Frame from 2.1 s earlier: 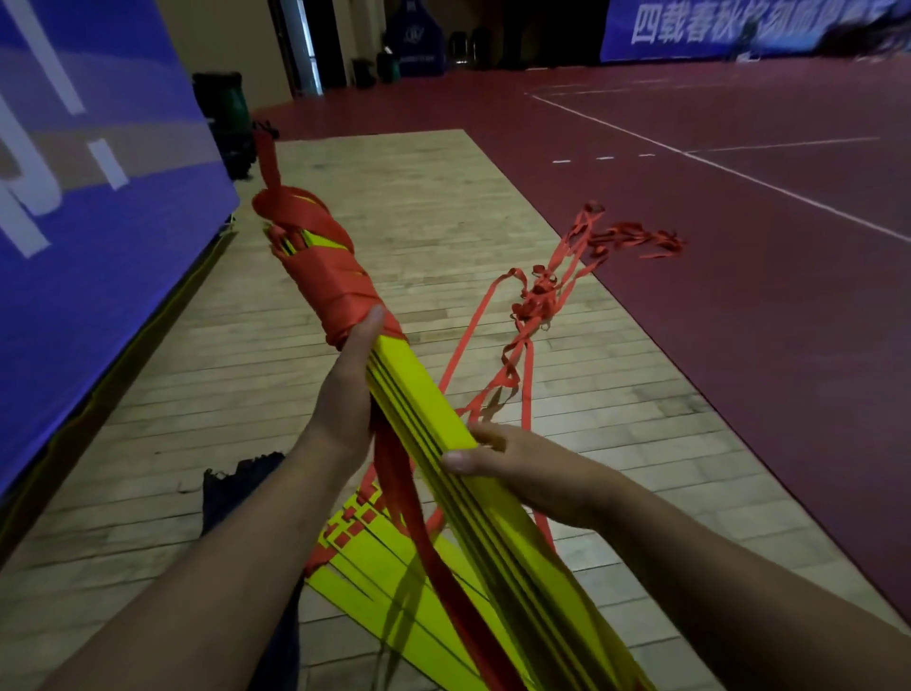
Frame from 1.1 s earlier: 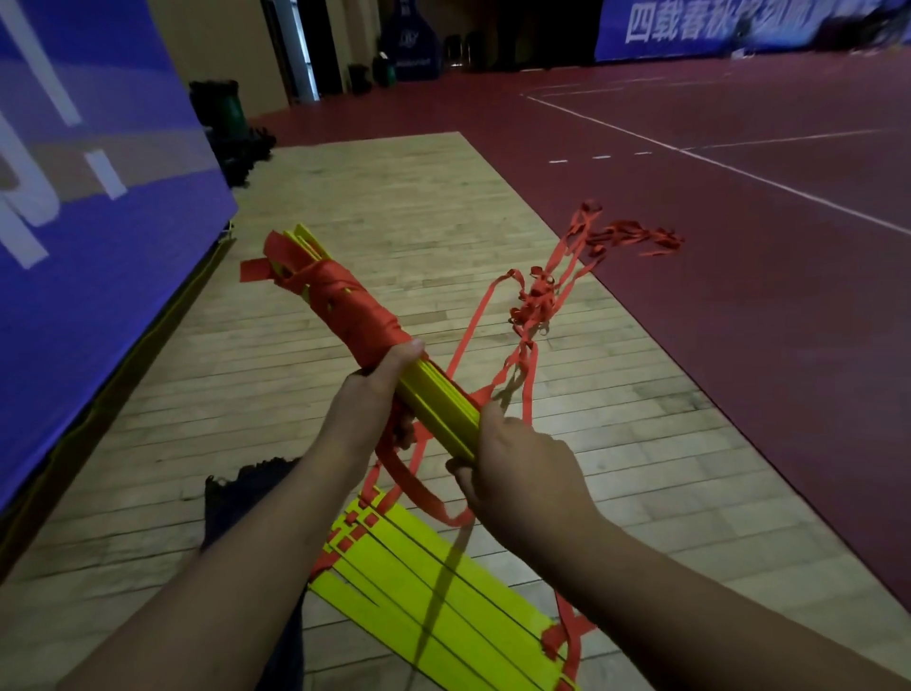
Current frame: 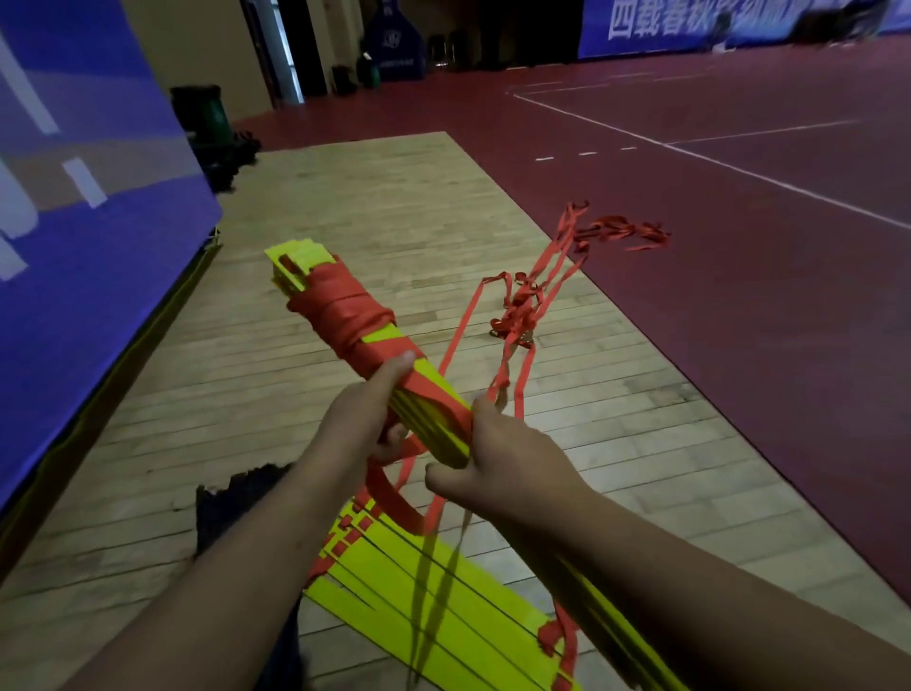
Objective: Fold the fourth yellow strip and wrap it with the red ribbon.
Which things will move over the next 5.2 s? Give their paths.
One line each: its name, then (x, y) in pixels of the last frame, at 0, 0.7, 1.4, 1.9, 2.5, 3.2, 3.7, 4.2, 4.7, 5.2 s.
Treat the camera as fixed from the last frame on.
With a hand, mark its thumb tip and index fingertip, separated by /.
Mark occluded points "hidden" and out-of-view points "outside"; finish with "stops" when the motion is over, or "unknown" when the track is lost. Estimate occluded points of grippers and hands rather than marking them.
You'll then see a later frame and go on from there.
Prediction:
bundle of yellow strips wrapped with red ribbon: (434, 413) (431, 416) (412, 402) (401, 405) (408, 415) (424, 399) (391, 406) (417, 388) (398, 398) (399, 403)
left hand: (422, 351)/(408, 403) (439, 371)/(427, 430) (397, 350)/(404, 406) (373, 325)/(415, 353) (413, 352)/(406, 397) (382, 333)/(404, 402) (368, 331)/(376, 370) (359, 313)/(401, 387) (383, 344)/(395, 398) (366, 333)/(405, 359)
right hand: (426, 463)/(461, 424) (434, 477)/(446, 478) (435, 467)/(458, 421) (411, 480)/(411, 484) (402, 482)/(435, 444) (418, 463)/(434, 439) (404, 476)/(425, 434) (414, 431)/(429, 447) (424, 465)/(447, 436) (403, 453)/(405, 481)

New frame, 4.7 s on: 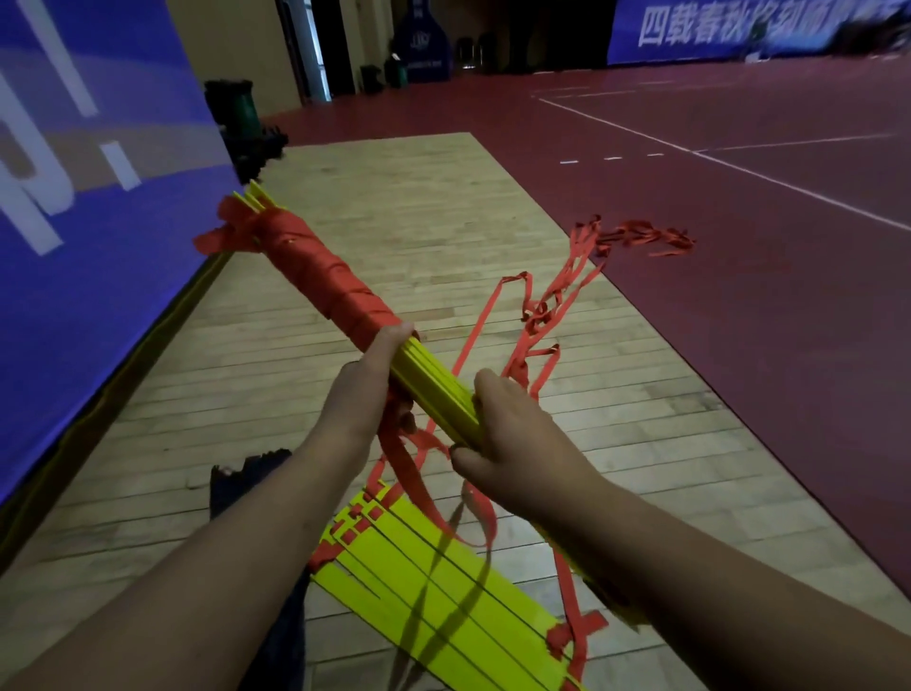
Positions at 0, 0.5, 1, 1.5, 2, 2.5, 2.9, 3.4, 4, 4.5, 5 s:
bundle of yellow strips wrapped with red ribbon: (424, 378) (427, 379) (439, 385) (403, 380) (426, 369) (434, 378) (405, 363) (444, 379) (405, 377) (400, 368) (404, 333)
left hand: (412, 321)/(421, 378) (397, 307)/(434, 338) (455, 338)/(448, 385) (375, 302)/(396, 341) (384, 279)/(441, 335) (435, 328)/(433, 397) (387, 304)/(422, 338) (404, 304)/(429, 390) (404, 315)/(408, 360) (393, 291)/(411, 332) (455, 323)/(446, 384)
right hand: (448, 447)/(472, 419) (431, 428)/(430, 459) (444, 455)/(470, 416) (413, 459)/(432, 418) (430, 391)/(440, 450) (461, 443)/(482, 413) (455, 387)/(460, 422) (445, 447)/(455, 450) (403, 434)/(448, 409) (402, 411)/(419, 454) (463, 425)/(496, 396)

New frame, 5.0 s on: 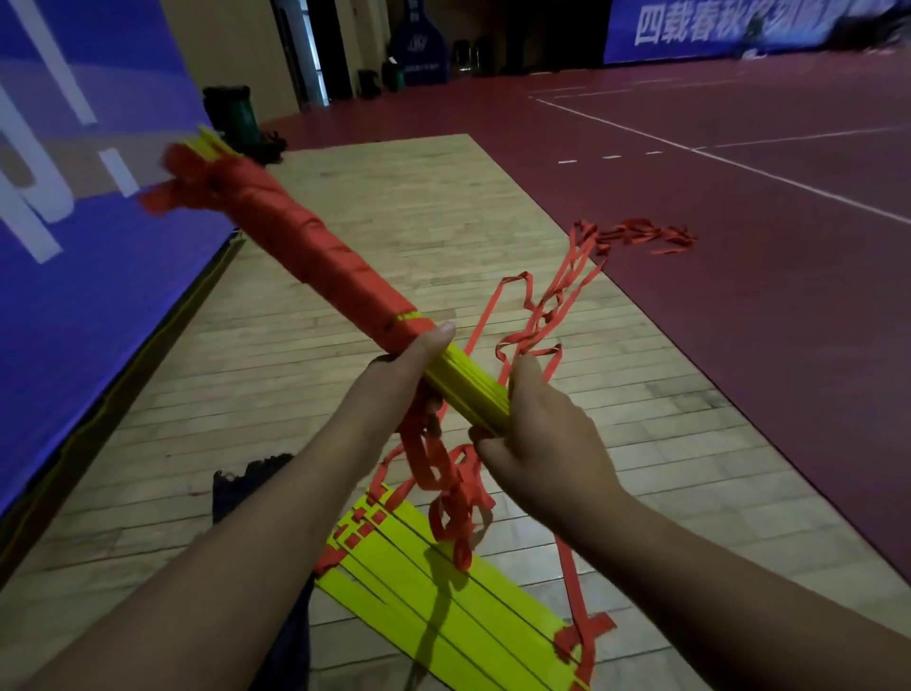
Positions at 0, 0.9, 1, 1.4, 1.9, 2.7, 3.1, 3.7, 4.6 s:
bundle of yellow strips wrapped with red ribbon: (406, 335) (399, 347) (421, 337) (380, 319) (391, 321) (368, 330) (370, 306) (386, 315) (421, 346)
left hand: (457, 324)/(449, 385) (389, 293)/(421, 331) (389, 286)/(437, 341) (420, 301)/(435, 366) (415, 336)/(428, 346) (395, 305)/(409, 352) (392, 311)/(402, 329) (467, 331)/(452, 362) (417, 318)/(438, 373)
right hand: (466, 427)/(500, 397) (402, 441)/(433, 444) (415, 430)/(454, 429) (445, 420)/(471, 391) (405, 463)/(404, 457) (425, 416)/(464, 411) (405, 463)/(423, 409) (432, 432)/(470, 395) (431, 453)/(450, 443)

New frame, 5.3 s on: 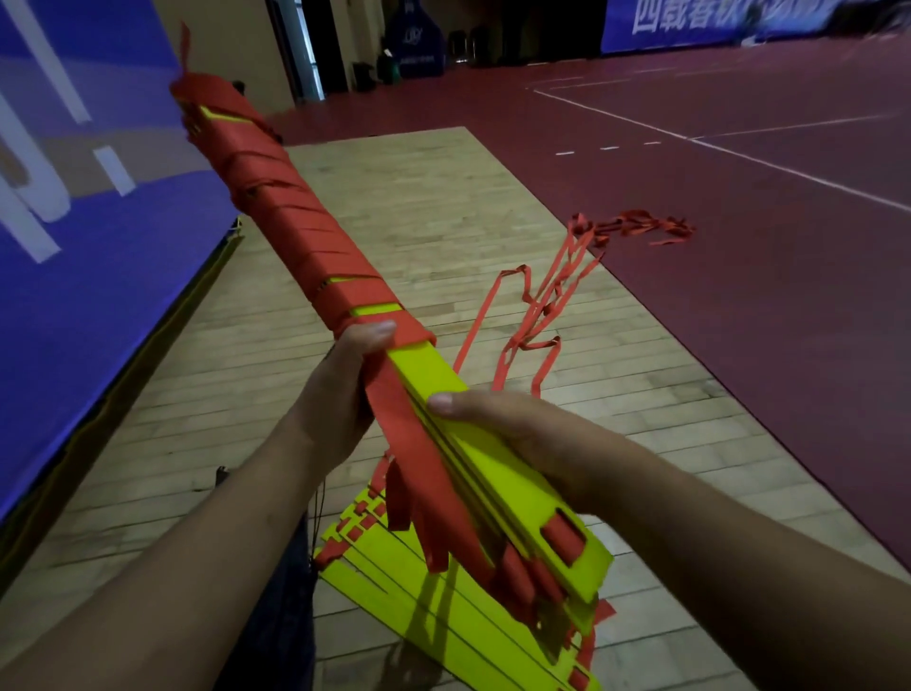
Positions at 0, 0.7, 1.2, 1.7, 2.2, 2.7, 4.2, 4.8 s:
bundle of yellow strips wrapped with red ribbon: (373, 316) (398, 309) (370, 311) (408, 328) (380, 304) (513, 257) (502, 272) (449, 335)
left hand: (399, 338)/(430, 344) (461, 335)/(448, 379) (416, 353)/(428, 350) (429, 340)/(436, 410) (448, 368)/(436, 390) (426, 401)/(414, 427) (413, 339)/(402, 330) (474, 391)/(489, 422)
right hand: (425, 408)/(408, 440) (446, 414)/(482, 392) (393, 423)/(408, 425) (435, 431)/(464, 434) (425, 429)/(450, 386) (508, 369)/(511, 366) (528, 408)/(525, 388) (498, 461)/(494, 450)

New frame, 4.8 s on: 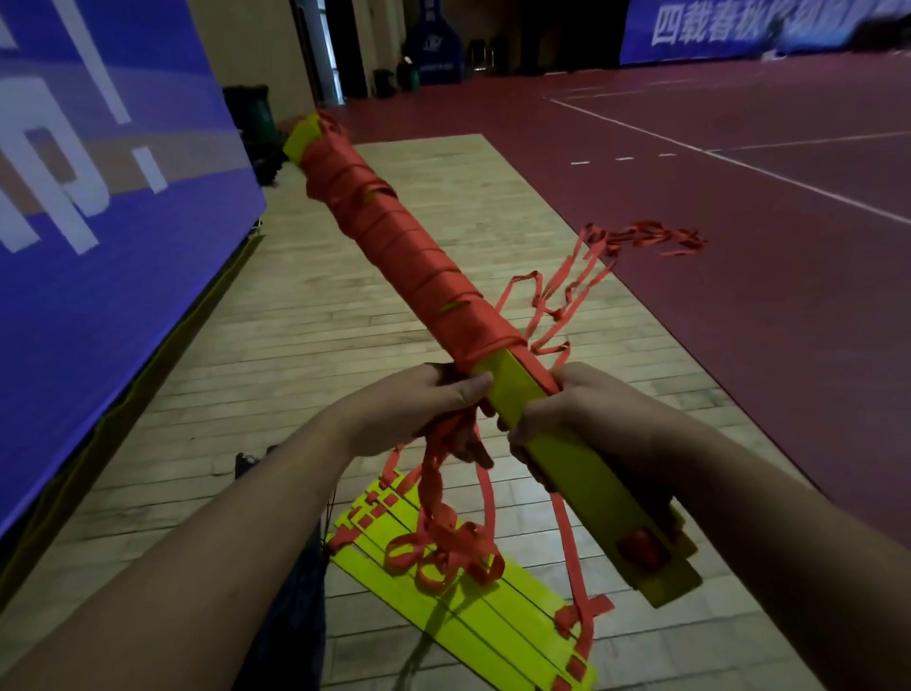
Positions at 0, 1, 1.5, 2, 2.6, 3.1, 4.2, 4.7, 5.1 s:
bundle of yellow strips wrapped with red ribbon: (470, 328) (421, 309) (416, 321) (401, 304) (406, 308) (383, 288) (343, 265) (400, 263) (377, 275)
left hand: (491, 377)/(502, 408) (467, 339)/(475, 344) (496, 341)/(476, 383) (445, 331)/(463, 342) (473, 330)/(462, 377) (449, 354)/(459, 353) (388, 402)/(414, 371) (486, 337)/(462, 357) (434, 347)/(445, 344)
right hand: (510, 440)/(507, 432) (457, 430)/(452, 423) (477, 416)/(504, 398) (434, 431)/(445, 432) (453, 405)/(484, 384) (443, 420)/(456, 415) (458, 465)/(453, 457) (438, 406)/(475, 386) (415, 433)/(395, 451)

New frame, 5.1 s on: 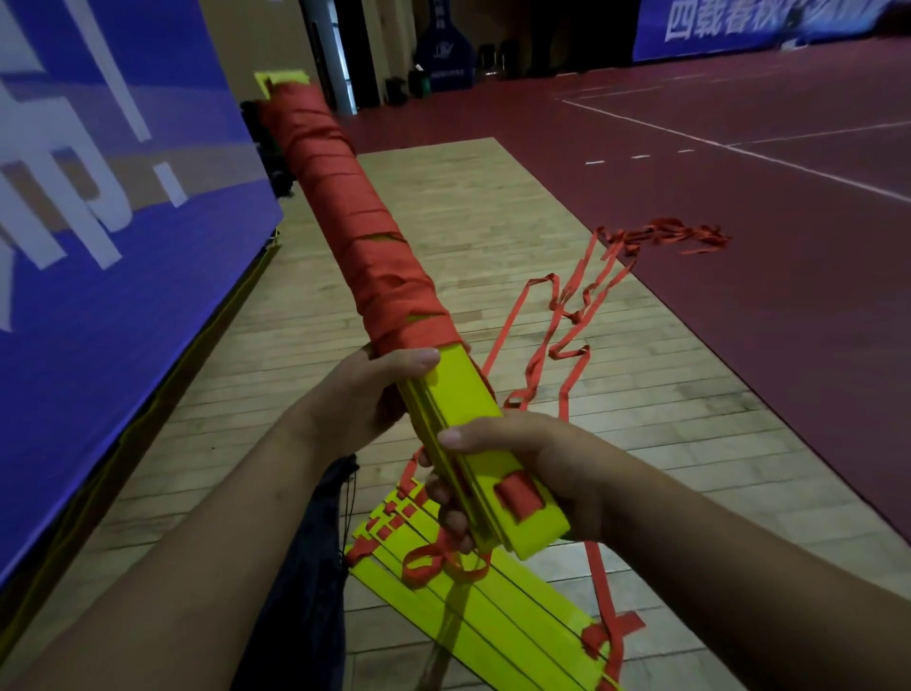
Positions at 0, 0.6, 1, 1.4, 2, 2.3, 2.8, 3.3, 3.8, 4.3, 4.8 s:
bundle of yellow strips wrapped with red ribbon: (391, 285) (412, 296) (400, 298) (440, 345) (534, 350) (589, 376) (606, 348) (597, 379) (574, 341) (587, 356) (597, 366)
left hand: (452, 360)/(463, 354) (500, 360)/(477, 387) (449, 347)/(467, 367) (494, 362)/(478, 408) (594, 486)/(591, 469) (606, 518)/(608, 542) (600, 473)/(556, 453) (615, 460)/(585, 533) (611, 498)/(601, 486) (590, 464)/(540, 549) (623, 564)/(643, 529)
right hand: (434, 453)/(413, 471) (448, 425)/(485, 420) (427, 410)/(422, 429) (475, 454)/(509, 444) (558, 286)/(491, 329) (556, 307)/(552, 335) (582, 304)/(600, 306) (590, 275)/(563, 323) (573, 284)/(545, 304) (550, 302)/(553, 334) (593, 274)/(537, 311)

